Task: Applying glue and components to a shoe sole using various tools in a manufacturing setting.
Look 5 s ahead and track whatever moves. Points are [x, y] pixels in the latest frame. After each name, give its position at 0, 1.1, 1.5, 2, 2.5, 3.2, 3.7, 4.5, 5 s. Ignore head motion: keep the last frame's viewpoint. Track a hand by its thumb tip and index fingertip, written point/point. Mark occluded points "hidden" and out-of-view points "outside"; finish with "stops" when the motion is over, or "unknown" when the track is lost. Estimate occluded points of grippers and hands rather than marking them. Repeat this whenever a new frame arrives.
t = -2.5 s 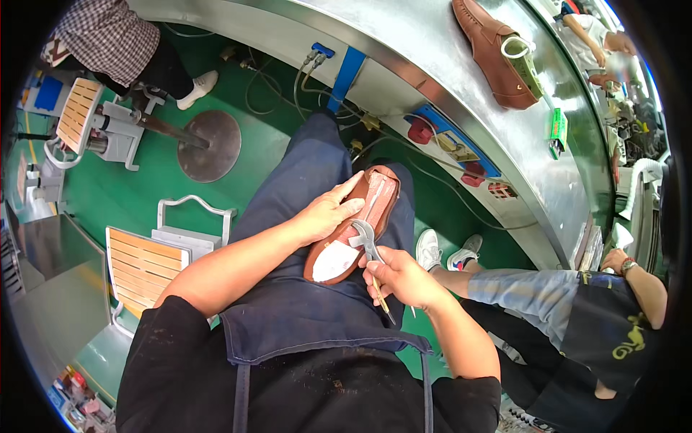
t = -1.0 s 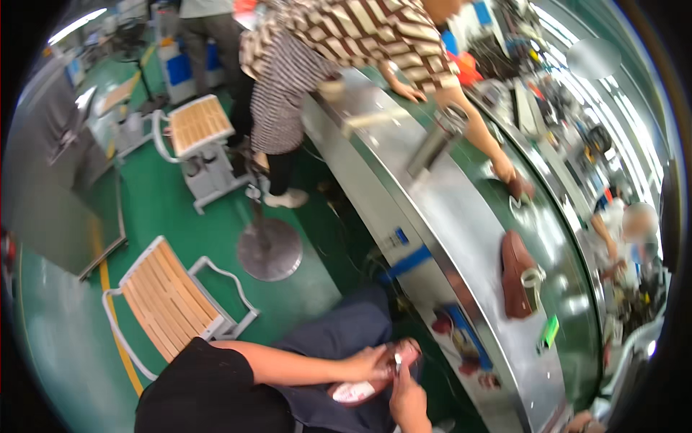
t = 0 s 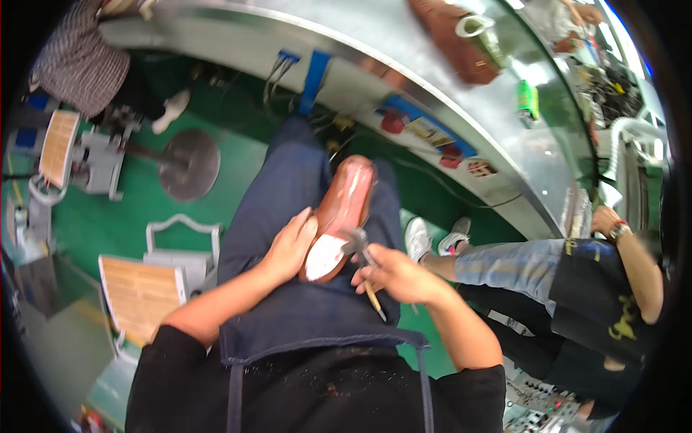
metal lasting pliers: [365, 263] [351, 257] [374, 242] [340, 218] [348, 202] [363, 200] [368, 194] [359, 177] [389, 176]
left hand: [311, 222]/[314, 212] [325, 221]/[337, 234] [339, 234]/[335, 233] [342, 242]/[339, 232] [340, 248]/[333, 224] [347, 157]/[359, 156] [348, 159]/[360, 157] [350, 223]/[332, 189] [349, 239]/[347, 221]
right hand: [364, 268]/[355, 262] [352, 265]/[350, 263] [382, 265]/[376, 257] [362, 256]/[337, 218] [364, 233]/[349, 186] [362, 209]/[351, 205] [376, 214]/[379, 210] [366, 196]/[363, 163] [393, 195]/[392, 174]

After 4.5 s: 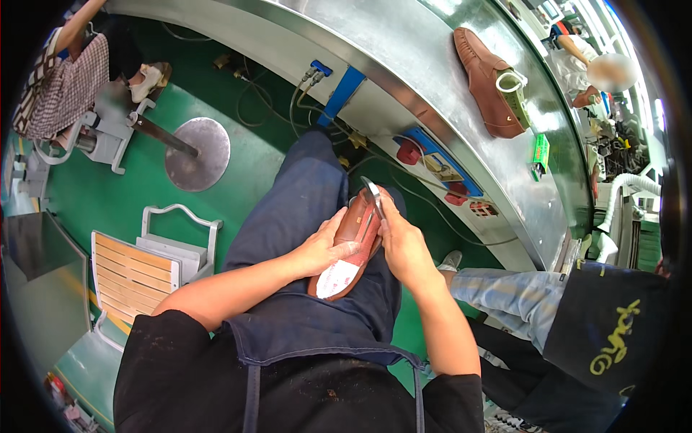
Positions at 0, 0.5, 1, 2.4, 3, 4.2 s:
brown leather shoe on green last: [351, 240] [353, 240] [375, 239] [393, 219] [392, 227] [396, 225]
metal lasting pliers: [376, 204] [405, 207] [417, 252] [417, 242] [416, 241] [412, 220]
left hand: [358, 246]/[343, 208] [356, 261]/[354, 241] [382, 262]/[375, 269] [390, 198]/[383, 197] [388, 220]/[387, 204] [379, 226]/[395, 203]
right hand: [380, 223]/[383, 191] [406, 226]/[407, 205] [406, 264]/[407, 250] [415, 250]/[408, 238] [410, 249]/[407, 252] [416, 237]/[423, 198]

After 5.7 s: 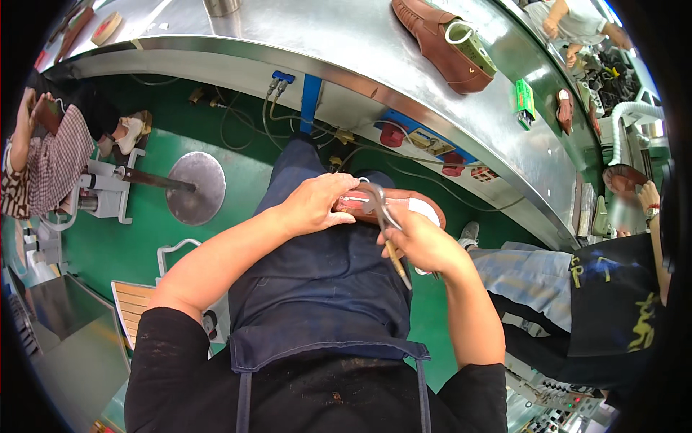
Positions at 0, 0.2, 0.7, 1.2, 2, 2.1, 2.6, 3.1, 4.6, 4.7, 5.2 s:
brown leather shoe on green last: [385, 207] [385, 205] [372, 203] [391, 203] [390, 207] [392, 208] [393, 208] [396, 211] [346, 248] stops
metal lasting pliers: [386, 222] [399, 183] [371, 183] [368, 189] [412, 231] [409, 231] [412, 230] [417, 224] [398, 235] [407, 212] [348, 183]
left hand: [350, 219]/[357, 180] [352, 221]/[358, 183] [348, 221]/[352, 183] [350, 221]/[336, 150] [383, 228]/[399, 181] [382, 229]/[400, 183] [383, 228]/[400, 182] [387, 231]/[411, 189] [377, 244]/[391, 211] [360, 231]/[337, 187] [366, 235]/[342, 212]
right hand: [387, 239]/[374, 220] [395, 208]/[405, 161] [379, 224]/[370, 173] [376, 213]/[381, 170] [410, 235]/[398, 226] [404, 240]/[399, 238] [409, 242]/[400, 229] [421, 245]/[422, 236] [395, 242]/[401, 215] [403, 228]/[410, 194] [363, 202]/[359, 178]

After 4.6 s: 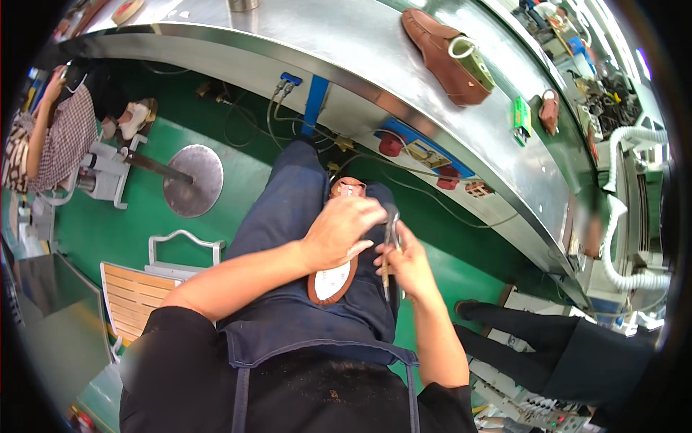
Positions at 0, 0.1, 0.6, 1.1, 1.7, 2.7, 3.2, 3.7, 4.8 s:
brown leather shoe on green last: [337, 247] [341, 239] [340, 244] [343, 243] [344, 243] [344, 226] [356, 245] [355, 240] [380, 7]
metal lasting pliers: [389, 240] [400, 216] [344, 184] [350, 185] [358, 188] [408, 246] [389, 268] [376, 270] [372, 242]
left hand: [368, 247]/[384, 213] [352, 233]/[333, 187] [358, 237]/[335, 214] [358, 237]/[335, 215] [356, 236]/[337, 214] [342, 252]/[359, 190] [347, 266]/[372, 213] [347, 265]/[371, 213] [373, 46]/outside
right hand: [385, 247]/[394, 221] [395, 232]/[404, 199] [357, 203]/[355, 180] [366, 202]/[363, 178] [369, 208]/[367, 183] [406, 263]/[408, 238] [402, 309]/[402, 263] [393, 310]/[391, 265] [367, 253]/[372, 235]

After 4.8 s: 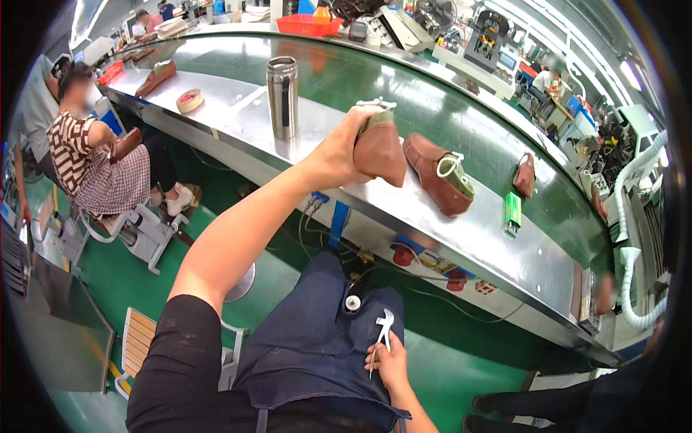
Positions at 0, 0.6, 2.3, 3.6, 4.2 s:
brown leather shoe on green last: [378, 146] [395, 221] [328, 146] [347, 166] [347, 166]
brown leather shoe on green last: [438, 174] [438, 174] [438, 174] [431, 159] [373, 268]
metal lasting pliers: [383, 336] [425, 287] [373, 324] [370, 321] [457, 315]
left hand: [374, 179]/[379, 114] [401, 259]/[377, 194] [287, 134]/[275, 124] [433, 167]/[428, 153] [325, 226]/[338, 230]
right hand: [377, 345]/[383, 330] [371, 292]/[410, 272] [369, 320]/[362, 324] [362, 317]/[359, 317] [438, 313]/[438, 310]

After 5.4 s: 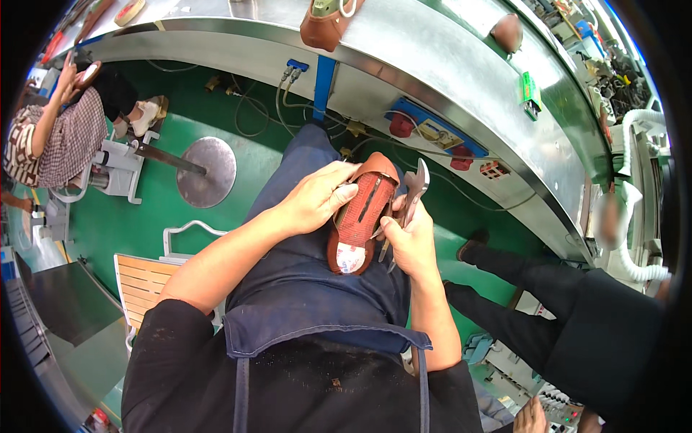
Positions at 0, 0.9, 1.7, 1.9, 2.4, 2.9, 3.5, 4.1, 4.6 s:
brown leather shoe on green last: [363, 213] [356, 218] [356, 221] [356, 259] [348, 299] [337, 285] [335, 300] [342, 291] [348, 228]
metal lasting pliers: [409, 204] [385, 243] [379, 239] [375, 305] [373, 349] [428, 306] [368, 245] [377, 230] [366, 181]
left hand: [356, 197]/[361, 174] [366, 217]/[375, 166] [363, 229]/[377, 181] [364, 287]/[379, 240] [350, 327]/[369, 314] [352, 314]/[351, 247] [342, 320]/[333, 283] [358, 321]/[343, 264] [360, 240]/[366, 179]
right hand: [383, 219]/[391, 208] [375, 264]/[362, 246] [364, 256]/[375, 251] [362, 299]/[370, 287] [364, 329]/[363, 315] [391, 337]/[401, 306] [353, 319]/[344, 251] [362, 271]/[358, 243] [376, 183]/[347, 178]

